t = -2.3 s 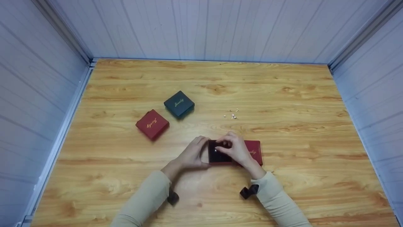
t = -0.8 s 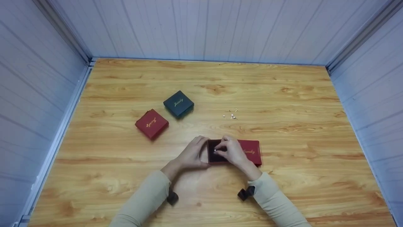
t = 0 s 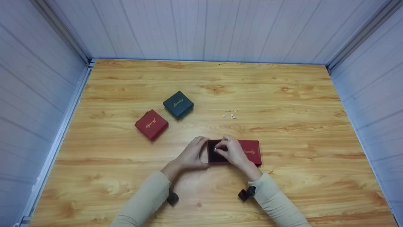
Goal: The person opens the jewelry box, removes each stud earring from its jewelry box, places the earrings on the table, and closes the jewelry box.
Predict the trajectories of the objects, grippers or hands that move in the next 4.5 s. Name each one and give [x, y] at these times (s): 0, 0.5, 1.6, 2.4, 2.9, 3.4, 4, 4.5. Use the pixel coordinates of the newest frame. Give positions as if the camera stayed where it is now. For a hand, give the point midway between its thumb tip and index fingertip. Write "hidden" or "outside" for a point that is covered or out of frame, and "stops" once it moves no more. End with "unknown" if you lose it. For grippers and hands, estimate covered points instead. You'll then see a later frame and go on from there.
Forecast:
pearl stud earring: [215, 149] [215, 147] [217, 137] [219, 125] [222, 121] [224, 116] stops
right hand: [213, 148] [213, 146] [215, 136] [217, 124] [220, 119] [223, 115] stops

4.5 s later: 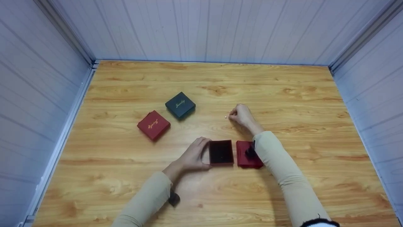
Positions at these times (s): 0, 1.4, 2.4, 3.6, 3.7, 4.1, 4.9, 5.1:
right hand: [227, 115] [226, 115] [232, 128] [238, 147] [238, 148] [239, 152] stops

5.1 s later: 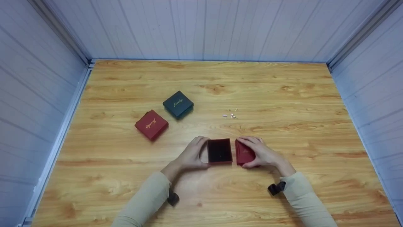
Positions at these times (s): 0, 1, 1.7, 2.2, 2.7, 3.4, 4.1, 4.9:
red jewelry box lid: [247, 152] [243, 150] [235, 149] [228, 149] [223, 148] [219, 150] stops
right hand: [238, 151] [235, 151] [227, 149] [221, 149] [215, 148] [211, 149] stops

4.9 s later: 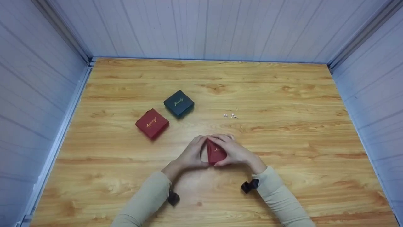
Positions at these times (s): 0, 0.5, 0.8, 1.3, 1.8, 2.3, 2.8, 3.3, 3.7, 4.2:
red jewelry box lid: [219, 150] [219, 150] [219, 150] [219, 150] [220, 150] [220, 150] [221, 150] [220, 150] [215, 150] [202, 143]
red jewelry box base with black lining: [218, 154] [218, 154] [218, 154] [218, 154] [218, 154] [218, 154] [221, 161] [222, 162] [217, 164] [205, 155]
left hand: [210, 148] [209, 149] [209, 148] [209, 148] [209, 149] [212, 150] [219, 151] [218, 150] [212, 149] [199, 144]
right hand: [210, 150] [210, 150] [210, 151] [210, 150] [215, 145] [224, 140] [236, 136] [246, 136] [248, 136] [255, 132]

